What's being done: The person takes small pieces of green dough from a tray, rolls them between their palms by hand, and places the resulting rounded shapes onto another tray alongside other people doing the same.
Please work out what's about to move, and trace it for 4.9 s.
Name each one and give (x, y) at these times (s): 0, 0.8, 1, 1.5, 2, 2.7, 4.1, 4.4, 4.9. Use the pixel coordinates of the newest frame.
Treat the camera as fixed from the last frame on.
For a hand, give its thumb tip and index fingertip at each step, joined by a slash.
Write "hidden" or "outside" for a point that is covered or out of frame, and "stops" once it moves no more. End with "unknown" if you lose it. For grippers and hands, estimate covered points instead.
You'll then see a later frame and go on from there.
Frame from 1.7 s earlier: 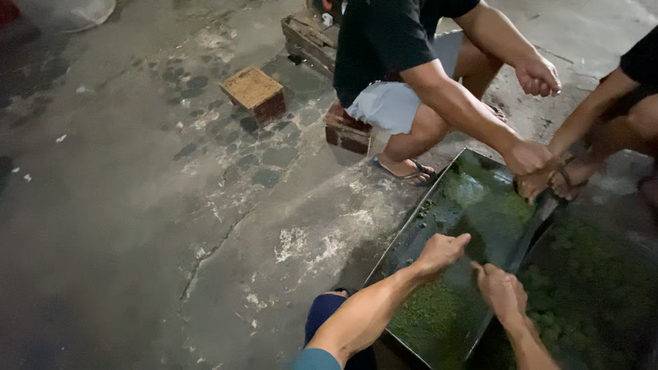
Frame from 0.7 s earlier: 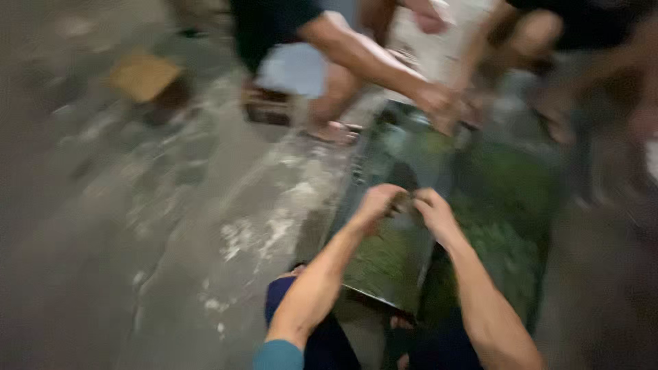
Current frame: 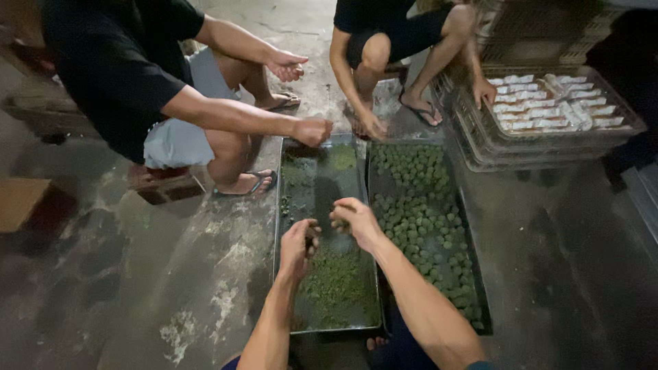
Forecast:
green dough ball: (309, 242) (299, 234) (299, 234) (297, 235) (296, 237) hidden hidden hidden hidden
left hand: (302, 220)/(314, 225) (288, 215)/(302, 226) (294, 217)/(303, 236) (293, 216)/(303, 234) (286, 218)/(299, 228) (285, 219)/(296, 234) (352, 268)/(343, 265) (317, 249)/(310, 243) (315, 235)/(311, 222)
right hand: (339, 206)/(335, 208) (352, 192)/(347, 205) (343, 195)/(346, 215) (347, 197)/(353, 216) (342, 199)/(340, 216) (342, 202)/(349, 225) (394, 281)/(395, 272) (381, 318)/(379, 312) (354, 294)/(352, 289)

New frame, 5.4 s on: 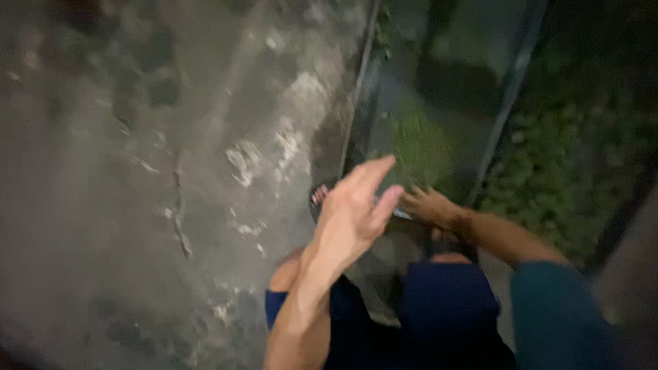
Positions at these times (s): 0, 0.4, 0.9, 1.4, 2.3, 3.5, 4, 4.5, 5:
green dough ball: hidden hidden hidden hidden hidden (470, 165) (459, 149) hidden hidden
left hand: (399, 190)/(390, 158) (406, 206)/(398, 175) (401, 123)/(404, 138) (384, 116)/(378, 124) (411, 134)/(389, 124) (430, 145)/(418, 143) (426, 149)/(424, 149) (415, 148)/(417, 139) (428, 135)/(421, 143)
right hand: (428, 231)/(402, 210) (445, 231)/(448, 229) (426, 167)/(423, 149) (418, 133)/(423, 115) (437, 212)/(434, 213) (454, 176)/(465, 156) (448, 158)/(465, 143) (456, 144)/(467, 140) (454, 138)/(461, 143)

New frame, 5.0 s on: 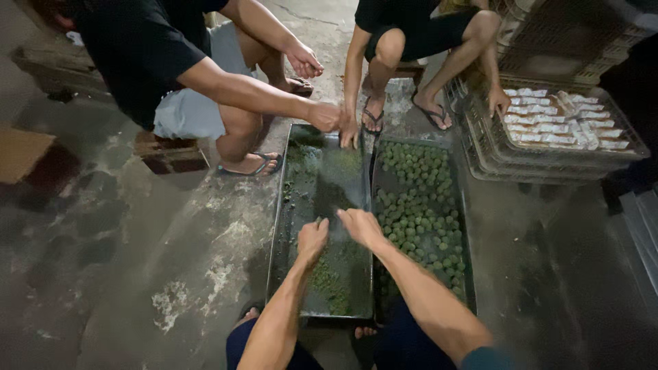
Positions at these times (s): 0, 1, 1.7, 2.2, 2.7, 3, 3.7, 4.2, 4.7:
green dough ball: hidden (346, 239) (349, 232) (351, 227) (353, 230) (354, 231) (368, 217) (368, 209) (362, 219)
left hand: (326, 220)/(325, 230) (324, 226)/(323, 237) (332, 226)/(337, 239) (326, 222)/(329, 221) (332, 225)/(335, 227) (328, 221)/(330, 233) (323, 218)/(328, 222) (319, 223)/(324, 220) (320, 226)/(322, 219)
right hand: (337, 214)/(343, 220) (336, 231)/(340, 235) (336, 240)/(333, 226) (343, 213)/(341, 213) (346, 211)/(355, 223) (348, 214)/(348, 219) (368, 193)/(367, 210) (368, 197)/(362, 202) (368, 202)/(365, 210)

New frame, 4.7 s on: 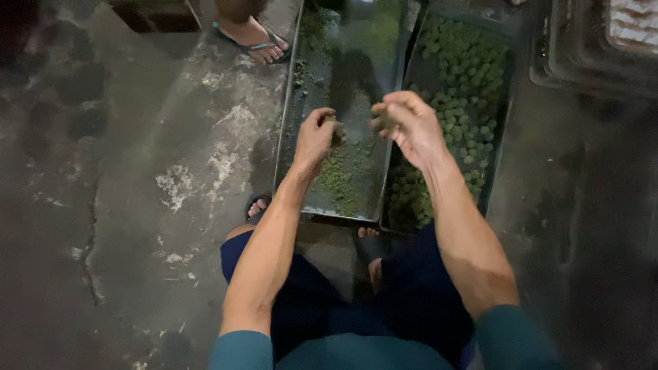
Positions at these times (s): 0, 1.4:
green dough ball: (389, 120) (381, 136)
right hand: (400, 98)/(394, 109) (377, 118)/(376, 117)

